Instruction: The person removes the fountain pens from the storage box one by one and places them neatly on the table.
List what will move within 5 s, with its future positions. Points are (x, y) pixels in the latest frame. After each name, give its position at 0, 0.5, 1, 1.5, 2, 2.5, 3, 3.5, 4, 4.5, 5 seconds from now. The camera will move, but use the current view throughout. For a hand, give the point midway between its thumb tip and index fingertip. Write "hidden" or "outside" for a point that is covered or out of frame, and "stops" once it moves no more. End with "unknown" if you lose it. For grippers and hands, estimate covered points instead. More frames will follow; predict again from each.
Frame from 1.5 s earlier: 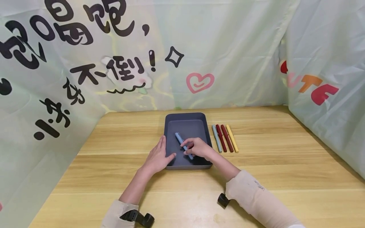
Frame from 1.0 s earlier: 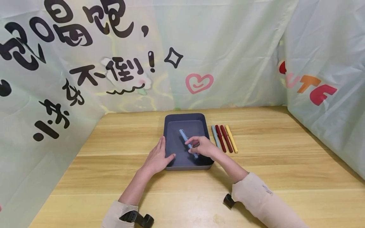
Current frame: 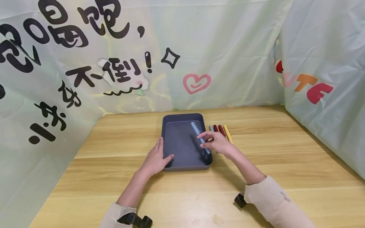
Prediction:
blue fountain pen: (201, 138) (211, 133) (222, 132) (232, 131) (235, 131) (238, 133) (237, 137) stops
right hand: (203, 142) (213, 137) (224, 136) (234, 134) (238, 134) (240, 136) (239, 140) stops

